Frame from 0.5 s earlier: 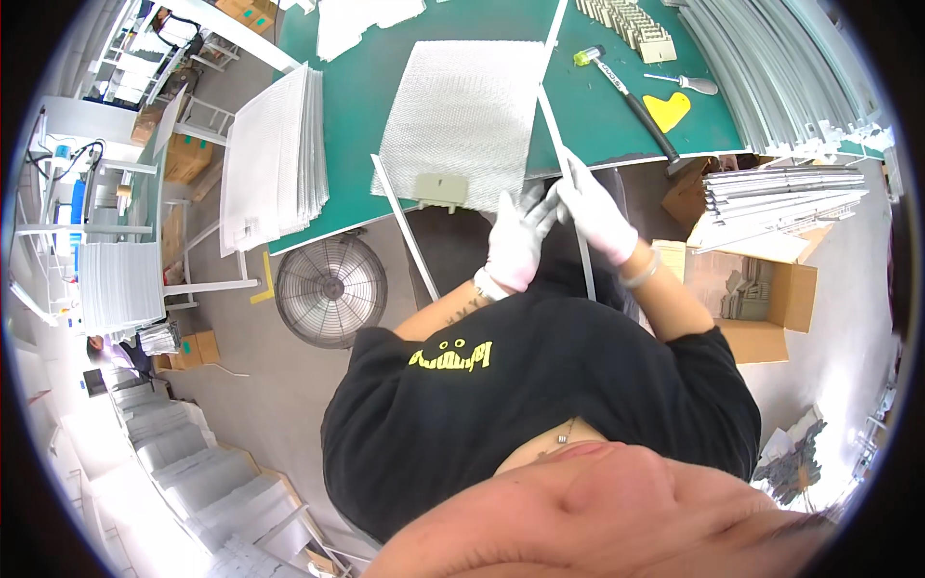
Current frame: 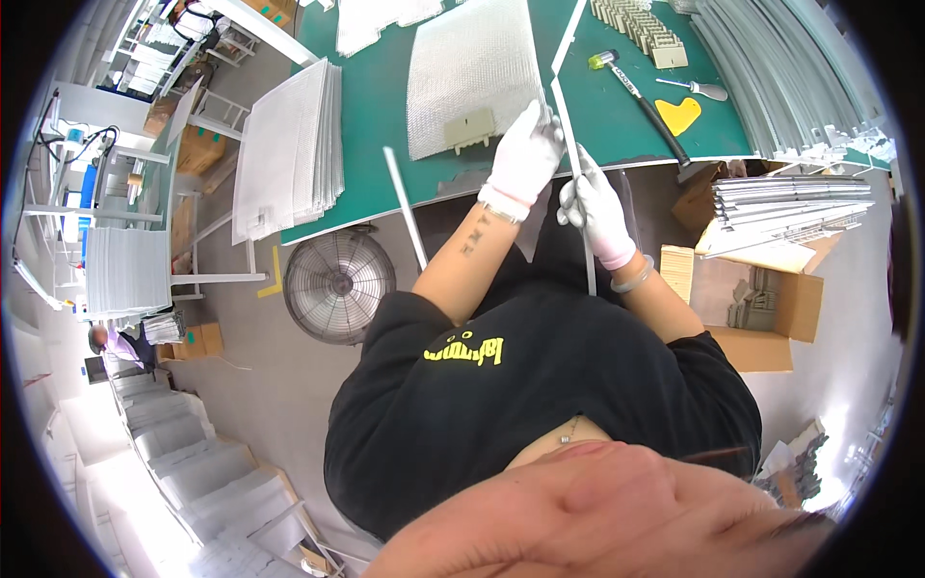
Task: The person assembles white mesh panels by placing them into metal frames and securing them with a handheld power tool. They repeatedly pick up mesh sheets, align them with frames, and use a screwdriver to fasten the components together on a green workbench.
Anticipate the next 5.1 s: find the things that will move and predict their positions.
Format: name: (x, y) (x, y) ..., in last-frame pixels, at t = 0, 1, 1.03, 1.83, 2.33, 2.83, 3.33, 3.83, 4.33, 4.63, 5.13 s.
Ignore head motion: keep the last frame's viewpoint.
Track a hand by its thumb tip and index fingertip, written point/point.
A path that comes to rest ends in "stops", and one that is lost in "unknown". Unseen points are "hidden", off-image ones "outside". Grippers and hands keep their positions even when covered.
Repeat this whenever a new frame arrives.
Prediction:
silver mesh sheet with beige latch: (471, 75) (480, 69) (479, 72) (474, 81) (471, 46) outside outside outside (461, 43) (476, 67) (483, 88)
bendable metal frame strip: (578, 181) (597, 184) (601, 186) (606, 191) (622, 183) (575, 86) (576, 54) (592, 49) (580, 61) (584, 54) (600, 65)
left hand: (528, 116)/(543, 112) (561, 103)/(571, 97) (561, 102)/(572, 97) (415, 141)/(429, 125) (411, 156)/(379, 123) (291, 154)/(280, 129) (361, 81)/(352, 78) (368, 77)/(359, 57) (389, 104)/(386, 99) (411, 116)/(404, 94) (424, 148)/(425, 107)
right hand: (578, 176)/(570, 149) (589, 170)/(586, 142) (589, 161)/(584, 135) (558, 102)/(552, 99) (597, 102)/(586, 84) (550, 30)/(556, 27) (564, 12)/(573, 15) (585, 5)/(590, 2) (575, 35)/(577, 30) (561, 64)/(555, 51) (560, 115)/(543, 88)

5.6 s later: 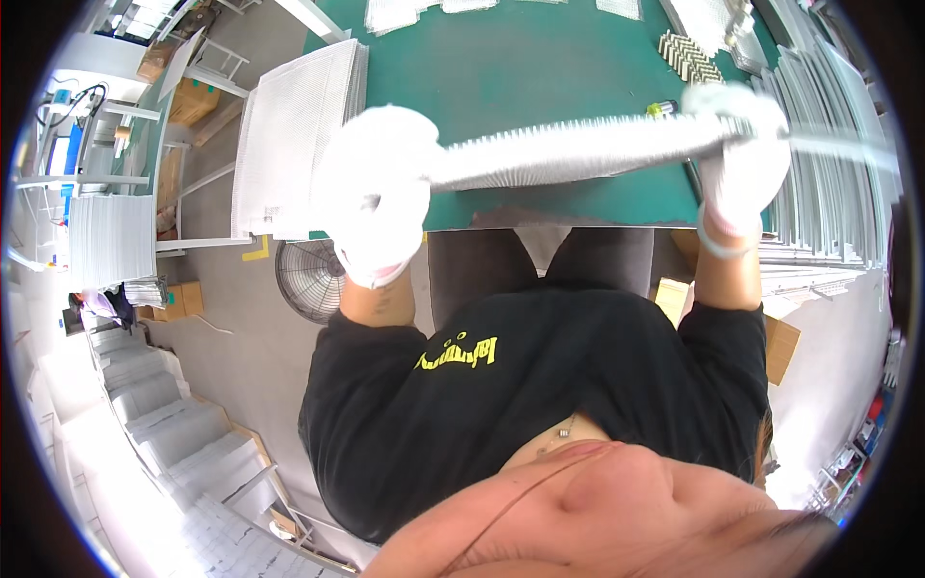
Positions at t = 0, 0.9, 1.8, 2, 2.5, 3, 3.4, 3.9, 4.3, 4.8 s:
silver mesh sheet with beige latch: (564, 156) (569, 238) (550, 122) (558, 180) (560, 285) (561, 284) (539, 186) (539, 127) (535, 129) (525, 169)
bendable metal frame strip: (701, 156) (679, 198) (678, 129) (668, 143) (668, 236) (669, 235) (653, 152) (662, 125) (662, 133) (565, 127)
left hand: (417, 176)/(409, 139) (397, 330)/(425, 283) (387, 113)/(382, 99) (445, 237)/(440, 224) (490, 237)/(505, 206) (483, 232)/(494, 204) (436, 237)/(417, 227) (398, 120)/(385, 97) (403, 110)/(376, 89) (425, 162)/(410, 140)
right hand: (717, 124)/(708, 111) (690, 264)/(702, 243) (718, 91)/(710, 79) (739, 185)/(727, 176) (713, 346)/(721, 316) (716, 336)/(721, 307) (712, 208)/(717, 153) (708, 77)/(740, 8) (709, 74)/(665, 30) (671, 124)/(623, 119)

